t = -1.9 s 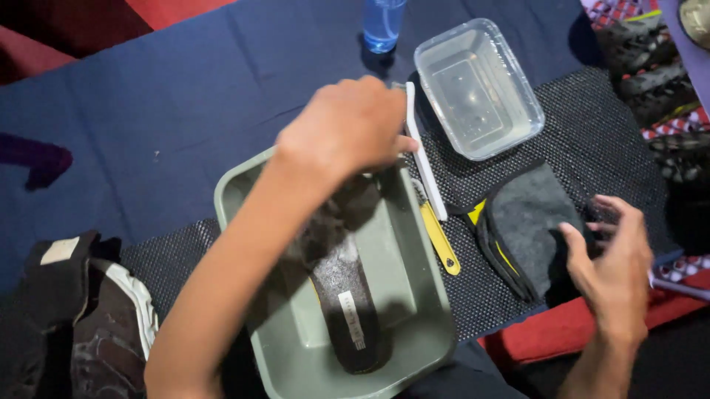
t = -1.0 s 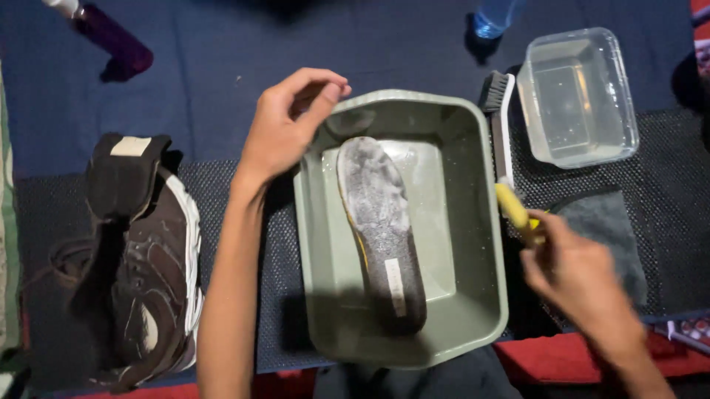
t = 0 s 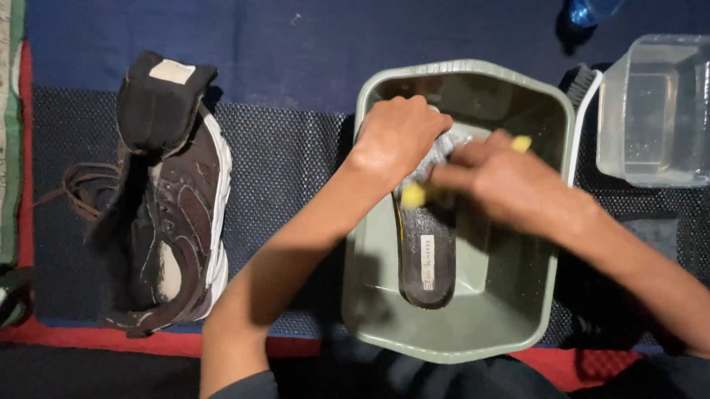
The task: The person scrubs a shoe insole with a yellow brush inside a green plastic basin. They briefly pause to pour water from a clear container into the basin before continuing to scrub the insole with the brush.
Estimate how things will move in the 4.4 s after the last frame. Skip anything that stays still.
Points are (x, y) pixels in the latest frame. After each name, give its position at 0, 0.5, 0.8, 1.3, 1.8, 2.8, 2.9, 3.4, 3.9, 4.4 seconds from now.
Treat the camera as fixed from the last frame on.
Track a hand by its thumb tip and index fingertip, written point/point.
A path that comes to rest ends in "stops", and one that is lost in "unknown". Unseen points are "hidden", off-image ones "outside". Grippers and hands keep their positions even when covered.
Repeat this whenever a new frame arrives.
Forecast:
yellow scrub brush: (464, 171) (464, 191) (468, 227) (479, 228) (466, 219) (459, 243) (478, 194) (486, 199) (486, 197) (460, 182)
left hand: (416, 127)/(425, 139) (409, 141)/(428, 139) (401, 170)/(432, 126) (399, 164)/(435, 128) (410, 159)/(430, 135) (401, 166)/(437, 125) (403, 162)/(439, 124) (402, 172)/(439, 131) (401, 178)/(434, 131) (402, 180)/(436, 131)
right hand: (466, 189)/(448, 187) (475, 196)/(449, 204) (467, 225)/(459, 231) (492, 230)/(479, 236) (479, 227)/(446, 218) (469, 246)/(458, 252) (484, 230)/(469, 234) (491, 228)/(472, 231) (491, 233)/(467, 229) (455, 215)/(443, 217)

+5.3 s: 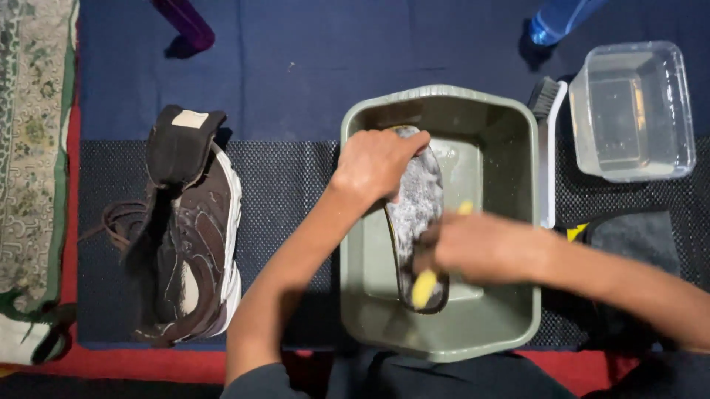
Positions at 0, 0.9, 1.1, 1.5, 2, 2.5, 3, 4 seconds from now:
yellow scrub brush: (442, 256) (455, 257) (462, 219) (457, 228) (441, 233) (450, 243) (470, 258) (451, 262)
right hand: (444, 264)/(445, 272) (457, 263)/(453, 269) (460, 238)/(451, 241) (458, 253)/(454, 255) (441, 259)/(437, 262) (457, 265)/(446, 269) (472, 262)/(468, 268) (444, 268)/(450, 272)

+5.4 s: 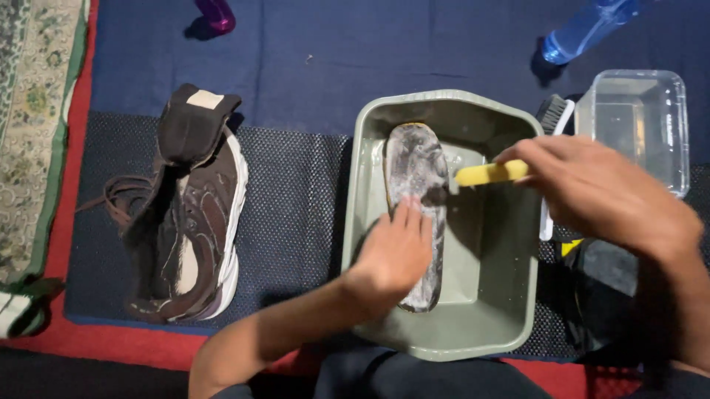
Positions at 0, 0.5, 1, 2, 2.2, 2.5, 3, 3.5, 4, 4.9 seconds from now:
yellow scrub brush: (505, 172) (435, 185) (445, 150) (455, 162) (445, 159) (444, 156) (443, 148) (439, 156) (445, 180) (476, 210)
left hand: (414, 243)/(423, 212) (412, 267)/(427, 234) (415, 243)/(418, 236) (406, 252)/(424, 236) (406, 252)/(424, 237) (408, 250)/(424, 238) (407, 250)/(423, 239) (412, 253)/(419, 237) (413, 295)/(413, 290) (406, 252)/(406, 246)
right hand: (520, 173)/(497, 177) (460, 187)/(426, 174) (463, 183)/(425, 153) (466, 184)/(444, 155) (460, 176)/(435, 146) (456, 177)/(423, 152) (455, 157)/(429, 142) (448, 183)/(419, 161) (473, 197)/(431, 192) (483, 212)/(476, 216)

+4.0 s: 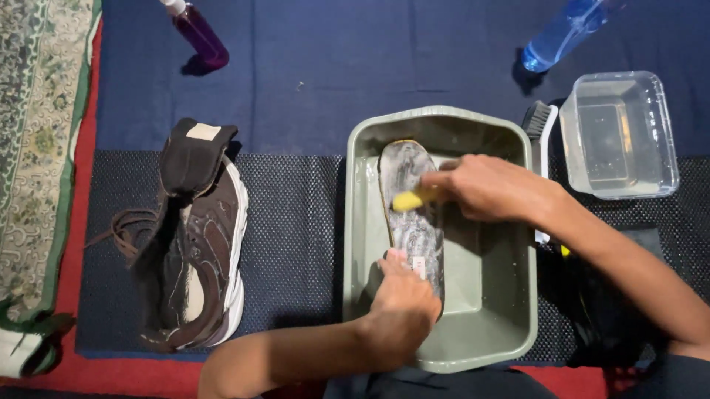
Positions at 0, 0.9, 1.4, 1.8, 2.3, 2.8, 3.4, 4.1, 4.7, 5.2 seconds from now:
yellow scrub brush: (438, 192) (471, 219) (466, 194) (459, 151) (442, 161) (427, 168) (439, 212) (466, 248) (472, 238) (464, 183)
left hand: (417, 307)/(417, 302) (407, 265)/(407, 258) (404, 274)/(416, 249) (404, 277)/(416, 251) (411, 280)/(422, 251) (414, 275)/(424, 252) (385, 244)/(391, 241) (390, 236)/(403, 224) (396, 243)/(406, 220) (396, 246)/(405, 223)
right hand: (466, 206)/(426, 204) (478, 220)/(471, 224) (478, 193)/(458, 189) (472, 158)/(447, 147) (468, 161)/(421, 145) (446, 171)/(399, 155) (450, 225)/(433, 218) (473, 263)/(473, 267) (489, 243)/(476, 238) (478, 201)/(477, 198)

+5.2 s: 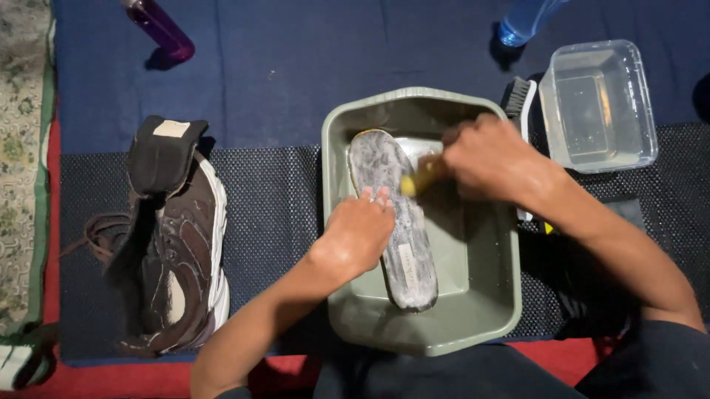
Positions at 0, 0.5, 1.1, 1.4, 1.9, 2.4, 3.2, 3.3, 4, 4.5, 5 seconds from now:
yellow scrub brush: (444, 166) (427, 155) (403, 143) (406, 183) (438, 259) (452, 254) (450, 227) (451, 251) (436, 260) (441, 264) (453, 249)
left hand: (380, 235)/(388, 210) (374, 237)/(388, 210) (375, 240)/(388, 209) (362, 246)/(375, 234) (374, 214)/(379, 221) (376, 216)/(382, 212) (376, 222)/(380, 213) (376, 222)/(381, 213) (380, 210)/(383, 207) (384, 210)/(379, 224) (388, 209)/(379, 226)
right hand: (458, 184)/(458, 181) (431, 164)/(409, 151) (406, 155)/(382, 141) (408, 186)/(406, 185) (446, 263)/(436, 262) (468, 264)/(461, 266) (472, 255)/(468, 240) (474, 266)/(467, 253) (445, 268)/(440, 261) (456, 275)/(442, 276) (461, 270)/(462, 260)

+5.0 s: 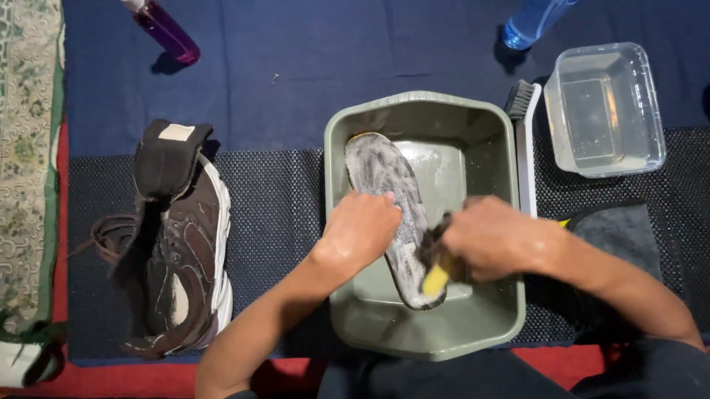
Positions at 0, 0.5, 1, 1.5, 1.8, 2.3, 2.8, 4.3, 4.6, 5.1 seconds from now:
yellow scrub brush: (455, 252) (453, 250) (459, 242) (456, 225) (456, 216) (453, 191) (441, 172) (393, 138) (398, 166) (431, 230)
left hand: (389, 211)/(380, 228) (385, 228)/(380, 224) (385, 236)/(383, 222) (386, 239)/(382, 224) (385, 239)/(383, 222) (386, 240)/(384, 220) (388, 214)/(381, 225) (392, 226)/(387, 235) (381, 232)/(386, 236) (377, 210)/(385, 212)
right hand: (462, 273)/(463, 263) (465, 272)/(471, 259) (477, 268)/(477, 255) (479, 256)/(481, 244) (465, 239)/(472, 230) (454, 203)/(451, 201) (446, 180)/(430, 169) (388, 161)/(384, 153) (404, 175)/(402, 168) (448, 245)/(451, 239)

